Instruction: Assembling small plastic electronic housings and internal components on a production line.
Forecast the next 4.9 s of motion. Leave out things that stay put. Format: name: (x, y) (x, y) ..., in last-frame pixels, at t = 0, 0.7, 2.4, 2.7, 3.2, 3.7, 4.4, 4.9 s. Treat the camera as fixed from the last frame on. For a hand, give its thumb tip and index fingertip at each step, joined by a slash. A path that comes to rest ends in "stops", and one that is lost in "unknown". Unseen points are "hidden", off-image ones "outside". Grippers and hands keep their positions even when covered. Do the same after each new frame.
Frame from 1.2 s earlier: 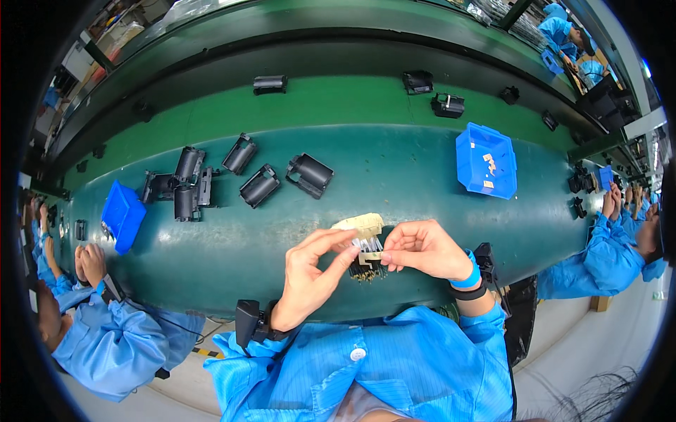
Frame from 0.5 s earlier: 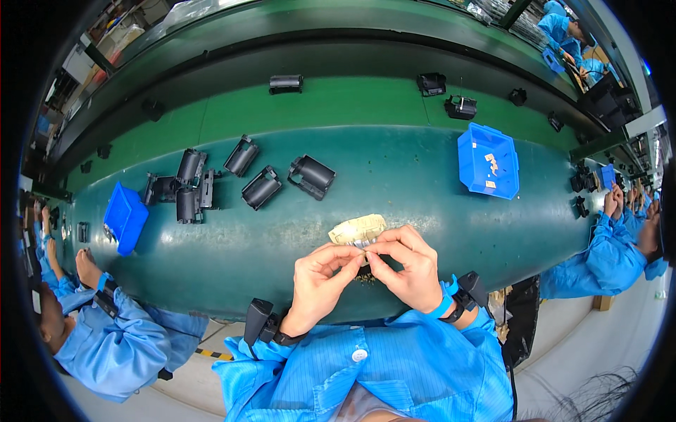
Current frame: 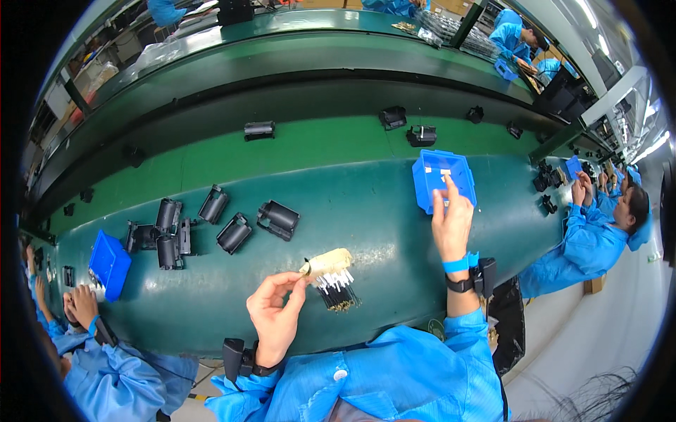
black plastic housing with thin wire: (278, 219) (278, 219) (303, 267) (297, 270) (300, 272) stops
small orange flex circuit: (305, 268) (326, 283) (334, 277) (323, 282) stops
small beige T-shaped backing piece: (446, 173) (416, 173) stops
blue plastic parts bin: (444, 181) (429, 190) stops
left hand: (304, 285)/(301, 276) (318, 308)/(323, 293) (298, 275)/(303, 258) (293, 282)/(291, 256) (314, 298)/(294, 258) (318, 297)/(299, 259) (319, 291)/(300, 259) (318, 289)/(300, 258)
right hand: (437, 194)/(447, 177) (334, 291)/(333, 291) (333, 285)/(331, 283) (327, 286)/(326, 285) stops

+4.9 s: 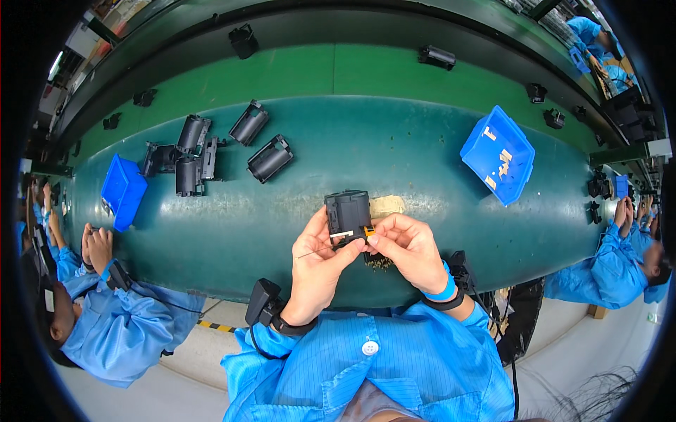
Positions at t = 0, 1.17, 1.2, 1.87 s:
black plastic housing with thin wire: (349, 217) (356, 225) (358, 225) (366, 231)
left hand: (362, 241)/(346, 200) (366, 251)/(358, 210) (367, 252)/(359, 210) (373, 256)/(365, 211)
right hand: (373, 237)/(373, 237) (391, 238)/(400, 224) (390, 240)/(398, 227) (390, 232)/(396, 225)

